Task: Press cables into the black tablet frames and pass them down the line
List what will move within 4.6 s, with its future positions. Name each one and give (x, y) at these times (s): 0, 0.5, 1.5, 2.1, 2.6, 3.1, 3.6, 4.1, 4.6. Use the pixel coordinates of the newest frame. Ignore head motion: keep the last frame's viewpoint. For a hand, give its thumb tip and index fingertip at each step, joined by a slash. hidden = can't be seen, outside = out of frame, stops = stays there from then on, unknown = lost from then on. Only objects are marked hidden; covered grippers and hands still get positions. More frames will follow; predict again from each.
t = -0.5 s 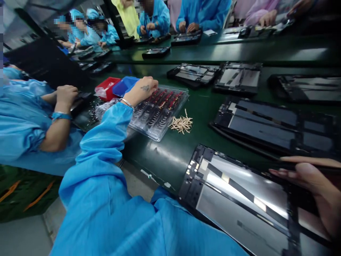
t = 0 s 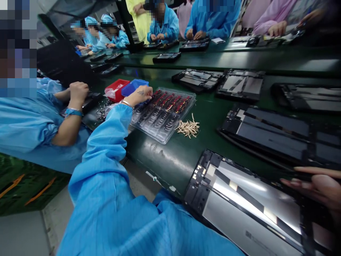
black tablet frame: (241, 85) (241, 85) (219, 81) (247, 82) (295, 83) (305, 133) stops
black tweezers: hidden (308, 173) (306, 157) (307, 158) (306, 170) (322, 158) (313, 169) (305, 167) (307, 169)
thin black flex cable: hidden hidden (281, 153) (285, 147) (276, 163) (282, 149) (281, 163) (267, 154) (274, 153)
left hand: (153, 98)/(151, 95) (169, 90)/(171, 88) (229, 87)/(229, 83) unknown

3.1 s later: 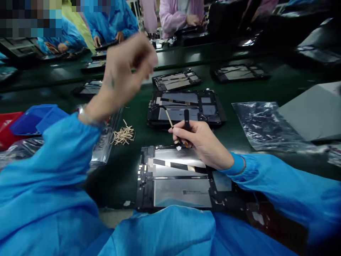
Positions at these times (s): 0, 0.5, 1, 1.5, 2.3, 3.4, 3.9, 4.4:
black tweezers: (187, 122) (186, 131) (185, 131) (185, 132) (197, 121) (196, 138) hidden hidden
thin black flex cable: (172, 126) (173, 136) (169, 133) (168, 131) (178, 127) (165, 147) hidden hidden
left hand: (158, 62)/(160, 68) (165, 132)/(164, 136) (121, 128)/(125, 129) (171, 125)/(174, 131) (173, 126)/(172, 125) (145, 141)/(150, 143) (94, 215)/(101, 209) (122, 200)/(124, 188)
right hand: (171, 128)/(173, 133) (172, 134)/(170, 137) (170, 137)/(171, 138) (170, 135)/(170, 138) (178, 126)/(179, 131) (176, 143)/(177, 146) unknown

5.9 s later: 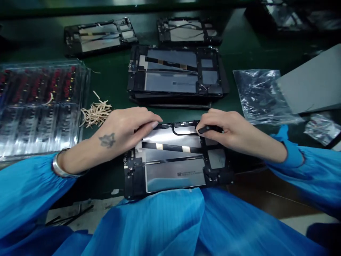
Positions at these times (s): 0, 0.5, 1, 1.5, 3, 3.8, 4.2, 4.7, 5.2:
black tablet frame: (176, 159) (176, 159) (176, 159) (176, 159) (174, 163) hidden (280, 115) (205, 127) (188, 144)
black tweezers: (212, 129) (209, 126) (206, 125) (211, 123) (203, 216) outside outside (270, 134) (224, 156)
left hand: (157, 125)/(162, 121) (162, 138)/(168, 132) (160, 139)/(168, 135) (162, 140)/(171, 135) (181, 120)/(173, 123) (201, 92)/(181, 102) (197, 106)/(161, 123) (169, 91)/(157, 111) unknown
right hand: (199, 132)/(199, 137) (199, 128)/(198, 132) (198, 128)/(202, 133) (197, 127)/(203, 132) (212, 249)/(163, 189) (285, 161)/(299, 156) (284, 134)/(295, 107) (241, 121)/(233, 110) unknown

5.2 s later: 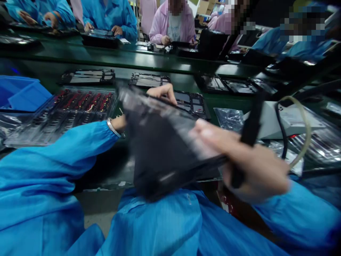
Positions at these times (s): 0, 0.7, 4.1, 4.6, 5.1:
black tablet frame: (185, 146) (173, 161) (127, 78) stops
black tablet frame: (186, 105) (186, 105) hidden hidden (176, 155)
black tweezers: (209, 153) (182, 171) (280, 148) (273, 146) (314, 166)

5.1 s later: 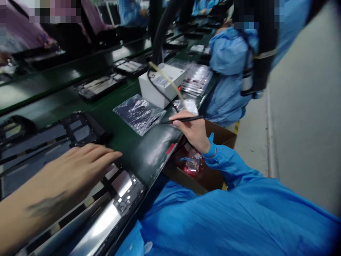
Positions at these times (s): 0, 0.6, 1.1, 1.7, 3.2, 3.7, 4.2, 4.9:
black tweezers: (184, 119) (261, 116) (238, 113) (57, 179) hidden hidden outside outside
right hand: (175, 121)/(172, 120) (269, 111)/(261, 113) (240, 107)/(247, 106) (42, 193)/(57, 190) unknown

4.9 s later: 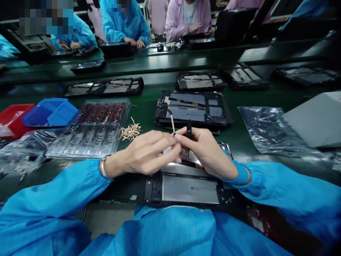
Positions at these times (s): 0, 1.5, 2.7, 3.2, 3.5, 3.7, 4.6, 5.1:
black tweezers: (189, 132) (194, 127) (204, 135) (203, 144) (202, 149) (202, 152) (200, 146) (220, 147)
thin black flex cable: (174, 129) (173, 123) (183, 138) (176, 155) (172, 165) (169, 171) (172, 143) (193, 151)
left hand: (179, 157)/(180, 148) (179, 130)/(170, 140) (183, 139)/(178, 136) (105, 206)/(110, 200) (107, 210)/(115, 200) (126, 195)/(129, 183) (172, 138)/(164, 162) (168, 142)/(172, 132)
right hand: (172, 137)/(172, 141) (176, 132)/(172, 128) (180, 139)/(182, 148) unknown

